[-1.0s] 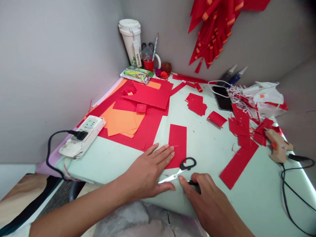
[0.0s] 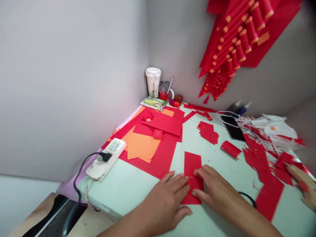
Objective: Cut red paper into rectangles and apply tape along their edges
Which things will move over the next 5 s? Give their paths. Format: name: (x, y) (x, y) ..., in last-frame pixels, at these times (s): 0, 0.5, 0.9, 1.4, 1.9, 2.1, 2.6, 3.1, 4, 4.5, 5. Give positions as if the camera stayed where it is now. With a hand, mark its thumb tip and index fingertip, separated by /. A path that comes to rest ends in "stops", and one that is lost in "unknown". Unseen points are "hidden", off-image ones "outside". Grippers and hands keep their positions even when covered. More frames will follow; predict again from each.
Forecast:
red paper strip: (193, 171) (192, 172) (192, 176) (188, 184) (189, 182) (191, 187) (189, 196) stops
small red paper rectangle: (193, 190) (190, 189) (209, 135) (211, 136) stops
left hand: (194, 215)/(194, 188) (192, 220)/(189, 179) (193, 183)/(194, 156) (197, 212)/(195, 176) (198, 187)/(186, 198) (198, 200)/(189, 178) (187, 195)/(188, 187) (191, 204)/(199, 200) stops
right hand: (198, 186)/(194, 178) (197, 182)/(199, 180) (218, 130)/(219, 127) (198, 183)/(193, 161) (201, 192)/(199, 200) (202, 188)/(203, 201) (201, 192)/(201, 185) (199, 193)/(197, 190) (200, 194)/(196, 185) stops

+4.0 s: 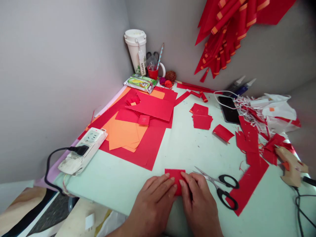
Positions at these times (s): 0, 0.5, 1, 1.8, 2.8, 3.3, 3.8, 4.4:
left hand: (173, 197)/(180, 189) (172, 196)/(181, 189) (173, 197)/(181, 189) (176, 204)/(182, 190) (179, 225)/(177, 195) (176, 236)/(172, 202) outside/(172, 197) (164, 215)/(171, 196)
right hand: (184, 184)/(181, 174) (183, 184)/(180, 172) (184, 185)/(181, 173) (183, 187)/(180, 173) (188, 190)/(181, 174) (189, 191)/(182, 174) (190, 190)/(183, 174) (181, 207)/(178, 191)

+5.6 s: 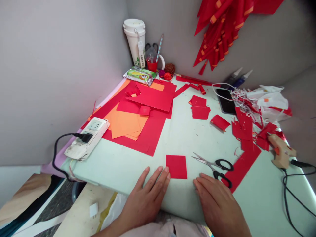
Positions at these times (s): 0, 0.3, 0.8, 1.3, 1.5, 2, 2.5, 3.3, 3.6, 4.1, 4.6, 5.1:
black-handled scissors: (212, 165) (212, 165) (212, 165) (212, 165) (212, 165) (214, 166) (215, 166) (211, 173) (209, 173) (204, 174) (202, 172) (200, 171)
red paper strip: (176, 167) (176, 167) (176, 167) (176, 167) (176, 167) (179, 170) (182, 169) (180, 166) (180, 166) (179, 165) (181, 163) (181, 161)
left hand: (162, 191)/(170, 178) (164, 193)/(170, 178) (165, 196)/(170, 178) (176, 224)/(174, 179) (175, 218)/(172, 179) (174, 182)/(177, 171) (178, 180)/(181, 161) (179, 178)/(178, 158) (179, 180)/(178, 158) (178, 178)/(177, 160) (182, 193)/(184, 165) (182, 193)/(184, 163)
right hand: (202, 193)/(193, 184) (181, 188)/(173, 179) (179, 190)/(172, 178) (182, 189)/(174, 179) (184, 191)/(175, 181) (214, 184)/(218, 171) (221, 182)/(218, 171) (220, 185)/(215, 176) (218, 184)/(213, 176) (214, 185)/(207, 178) (211, 189)/(207, 175) (210, 187)/(202, 174)

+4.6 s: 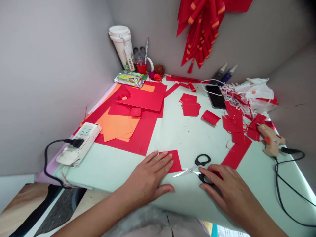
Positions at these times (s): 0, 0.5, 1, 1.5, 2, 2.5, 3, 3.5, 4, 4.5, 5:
black-handled scissors: (195, 169) (193, 167) (194, 167) (193, 168) (190, 171) (185, 171) (182, 175) (186, 182) (203, 161) (201, 155) (201, 155)
red paper strip: (172, 161) (172, 159) (172, 159) (172, 159) (172, 159) (173, 159) (173, 160) (172, 160) (169, 160) (169, 164) (192, 108)
left hand: (175, 191)/(176, 163) (174, 190)/(176, 161) (174, 190)/(176, 161) (174, 189)/(177, 161) (175, 189)/(177, 161) (175, 189)/(176, 161) (174, 189)/(176, 161) (175, 199)/(175, 161) (169, 168)/(163, 150) (162, 164)/(164, 155) (179, 136)/(178, 123)
right hand: (204, 184)/(200, 170) (202, 182)/(195, 170) (202, 183)/(192, 171) (203, 183)/(191, 172) (204, 185)/(189, 174) (199, 187)/(184, 175) (198, 192)/(181, 178) (197, 199)/(185, 184) (205, 172)/(204, 160) (176, 160)/(172, 157) (197, 107)/(196, 108)

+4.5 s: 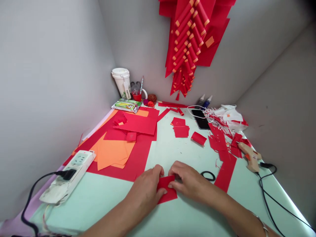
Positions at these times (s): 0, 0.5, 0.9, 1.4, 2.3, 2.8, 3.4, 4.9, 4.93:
red paper strip: (167, 189) (184, 131) (180, 131) hidden hidden hidden hidden hidden hidden
stack of red paper rectangles: (179, 124) (179, 124) (179, 126) (178, 128) (167, 145) (165, 144) (165, 148) stops
left hand: (161, 190)/(162, 180) (175, 158)/(173, 146) (173, 163)/(175, 154) (172, 165)/(175, 157) (169, 145)/(167, 142) (166, 147)/(163, 143) (167, 152)/(170, 144) (167, 150)/(166, 150) (167, 150)/(166, 149)
right hand: (173, 184)/(170, 181) (188, 131)/(187, 131) (178, 129)/(178, 115) (177, 125)/(179, 124) (185, 127)/(180, 124) (170, 146)/(167, 140) (173, 141)/(169, 137) (197, 115)/(202, 111) (198, 115)/(202, 111)

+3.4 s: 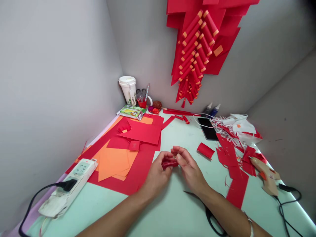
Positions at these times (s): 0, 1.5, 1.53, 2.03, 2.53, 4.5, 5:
left hand: (172, 167)/(175, 158) (171, 165)/(170, 164) (171, 164)/(170, 163) (173, 164)/(171, 164) (172, 166)/(171, 165) (173, 166)/(171, 167) (169, 165)/(169, 163)
right hand: (178, 155)/(174, 150) (204, 125)/(209, 121) (205, 124)/(210, 120) (205, 129)/(211, 125) (201, 133)/(210, 129) (202, 127)/(207, 125) (185, 156)/(182, 148)

